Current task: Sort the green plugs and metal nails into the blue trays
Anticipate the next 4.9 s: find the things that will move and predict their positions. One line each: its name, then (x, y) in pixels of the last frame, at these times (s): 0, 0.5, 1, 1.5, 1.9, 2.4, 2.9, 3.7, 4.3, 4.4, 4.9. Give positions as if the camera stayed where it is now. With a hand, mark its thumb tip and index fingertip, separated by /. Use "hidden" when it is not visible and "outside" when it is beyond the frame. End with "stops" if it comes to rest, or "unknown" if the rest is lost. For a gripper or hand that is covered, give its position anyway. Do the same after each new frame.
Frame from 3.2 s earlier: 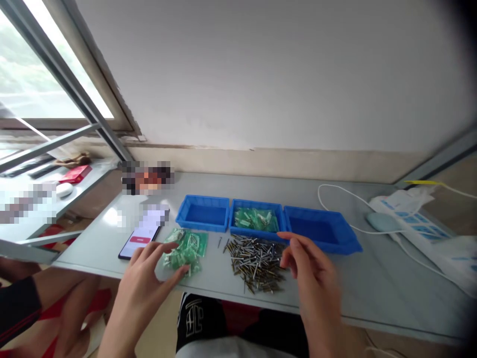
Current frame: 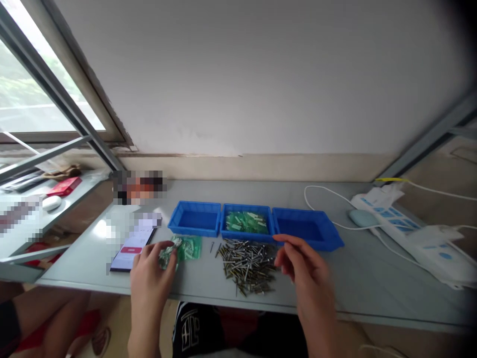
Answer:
bag of green plugs: (168, 253) (167, 255) (156, 249) (231, 259) (246, 252) (243, 255) (251, 222) stops
bag of green plugs: (166, 265) (166, 265) (166, 265) (166, 265) (166, 265) (166, 265) (166, 265) (156, 269) (244, 254) (247, 252) (239, 253)
left hand: (173, 250)/(173, 246) (173, 249)/(173, 248) (153, 244)/(151, 246) (222, 239)/(217, 245) (236, 244)/(233, 246) (231, 246)/(234, 249) (199, 245)/(194, 248) (158, 259)/(157, 260) (232, 246)/(229, 238) (234, 247)/(233, 251) (224, 246)/(225, 252)
right hand: (282, 241)/(274, 240) (285, 241)/(276, 240) (287, 239)/(278, 238) (242, 255)/(239, 264) (255, 249)/(255, 263) (263, 250)/(252, 253) (263, 240)/(255, 231) (286, 240)/(276, 241) (254, 251)/(257, 268) (259, 248)/(260, 265) (249, 249)/(252, 266)

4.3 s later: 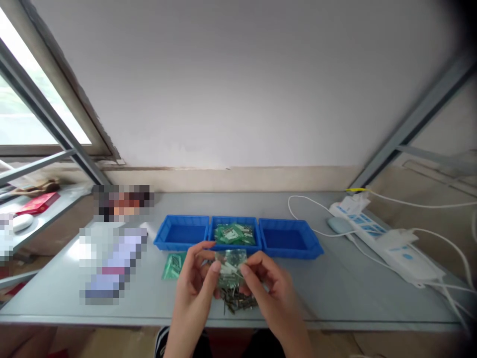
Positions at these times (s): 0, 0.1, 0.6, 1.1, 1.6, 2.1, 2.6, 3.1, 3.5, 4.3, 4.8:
bag of green plugs: (230, 266) (233, 265) (226, 266) (226, 265) (232, 233) stops
bag of green plugs: (174, 266) (174, 266) (174, 266) (174, 266) (176, 266) (178, 266) (165, 263) (217, 270) (223, 266) (226, 269) (222, 272)
left hand: (218, 259)/(216, 251) (219, 260)/(219, 264) (210, 260)/(211, 266) (209, 260)/(213, 266) (177, 256)/(182, 254) (183, 265)/(177, 255) (174, 256)/(171, 255) (222, 266)/(213, 242) (218, 258)/(209, 278) (217, 259)/(209, 281) (213, 261)/(209, 278)
right hand: (239, 263)/(242, 281) (243, 259)/(245, 277) (234, 262)/(238, 279) (238, 259)/(235, 264) (253, 249)/(248, 242) (265, 247)/(256, 251) (269, 249)/(260, 252) (226, 267)/(230, 283) (231, 260)/(238, 279) (232, 259)/(242, 282) (225, 263)/(241, 285)

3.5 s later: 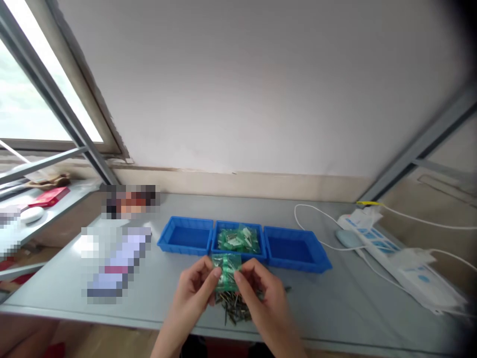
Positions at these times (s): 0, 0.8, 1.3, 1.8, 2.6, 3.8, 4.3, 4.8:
bag of green plugs: (227, 272) (229, 276) (225, 278) (226, 269) (237, 238) stops
silver metal nail: (201, 267) (201, 267) (201, 267) (201, 267) (201, 267) (202, 264) (224, 275) (238, 282)
left hand: (222, 264)/(212, 284) (221, 266)/(212, 287) (217, 268)/(211, 284) (210, 268)/(217, 267) (191, 259)/(191, 262) (203, 258)/(201, 263) (225, 275)/(222, 275) (235, 277)/(233, 277)
right hand: (235, 267)/(241, 288) (236, 267)/(246, 291) (229, 270)/(245, 294) (245, 275)/(231, 276) (274, 260)/(265, 259) (276, 258)/(267, 260) (227, 281)/(224, 282) (243, 277)/(240, 279)

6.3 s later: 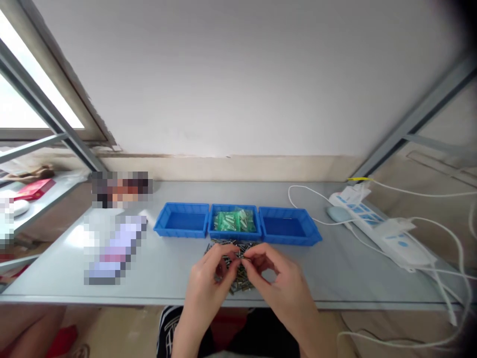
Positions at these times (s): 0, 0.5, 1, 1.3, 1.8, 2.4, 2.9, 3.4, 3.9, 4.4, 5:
brass-colored metal nail: (241, 258) (231, 256) (179, 226) (190, 221) stops
silver metal nail: hidden hidden hidden (253, 255) (244, 256) (235, 252) (234, 253) (280, 229) (288, 218) stops
brass-colored metal nail: hidden hidden hidden hidden hidden hidden hidden hidden hidden (199, 251) (213, 254)
left hand: (234, 260)/(240, 257) (227, 255)/(230, 257) (182, 232)/(176, 227) (181, 227)/(179, 223) (184, 233)/(186, 232) (225, 251)/(231, 248) (228, 256)/(232, 255) (209, 243)/(212, 242) (202, 247)/(202, 247) (197, 251)/(197, 256) (208, 249)/(207, 258)
right hand: (246, 259)/(244, 260) (236, 258)/(232, 259) (264, 246)/(259, 246) (254, 256)/(247, 253) (245, 256)/(239, 257) (238, 245)/(236, 253) (236, 249)/(235, 253) (283, 231)/(287, 231) (306, 228)/(303, 228) (301, 226)/(296, 228) (220, 255)/(212, 258)

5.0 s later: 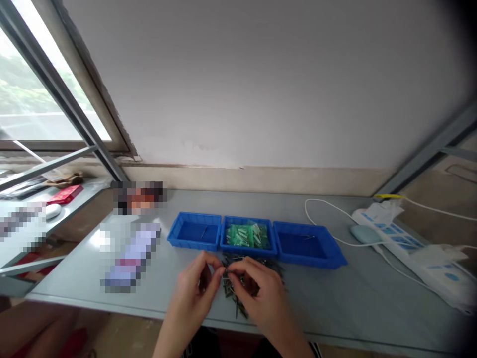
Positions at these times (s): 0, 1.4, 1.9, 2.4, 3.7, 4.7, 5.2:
brass-colored metal nail: (225, 271) (214, 229) stops
silver metal nail: hidden hidden (240, 269) (239, 271) (234, 267) (307, 240) (307, 240)
left hand: (222, 266)/(220, 275) (194, 248)/(197, 245) (211, 256)/(215, 255) (222, 262)/(227, 260) (236, 268)/(236, 269) (209, 266)/(215, 263) (211, 270)/(217, 272)
right hand: (234, 273)/(226, 275) (246, 266)/(241, 263) (242, 271)/(239, 270) (243, 272)/(240, 273) (244, 266)/(239, 270) (296, 248)/(291, 245) (289, 249)/(287, 246)

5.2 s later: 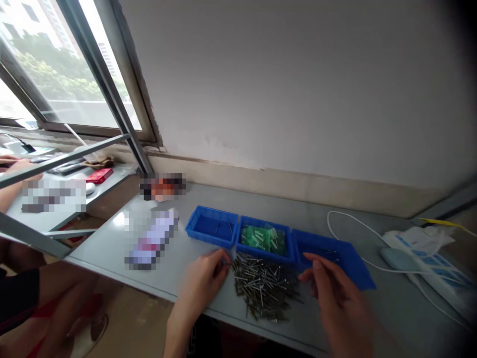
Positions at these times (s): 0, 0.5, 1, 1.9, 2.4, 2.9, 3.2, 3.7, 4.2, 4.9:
brass-colored metal nail: hidden hidden hidden hidden hidden (229, 268) (231, 258) (215, 227) hidden hidden
dark metal nail: hidden hidden hidden hidden hidden hidden (232, 265) (232, 265) (232, 265) (251, 267)
left hand: (226, 265)/(231, 268) (225, 269)/(233, 266) (228, 266)/(231, 267) (232, 267)/(231, 265) (228, 268)/(233, 267) (225, 267)/(224, 271) (226, 256)/(224, 259) (211, 232)/(205, 227) (227, 265)/(227, 265) (246, 264)/(243, 272)
right hand: (313, 260)/(307, 256) (312, 260)/(306, 258) (313, 260)/(302, 258) (319, 264)/(306, 259) (314, 264)/(307, 260) (312, 263)/(302, 260) (279, 266)/(273, 258) (295, 272)/(286, 264) (305, 261)/(295, 256) (251, 273)/(243, 275)

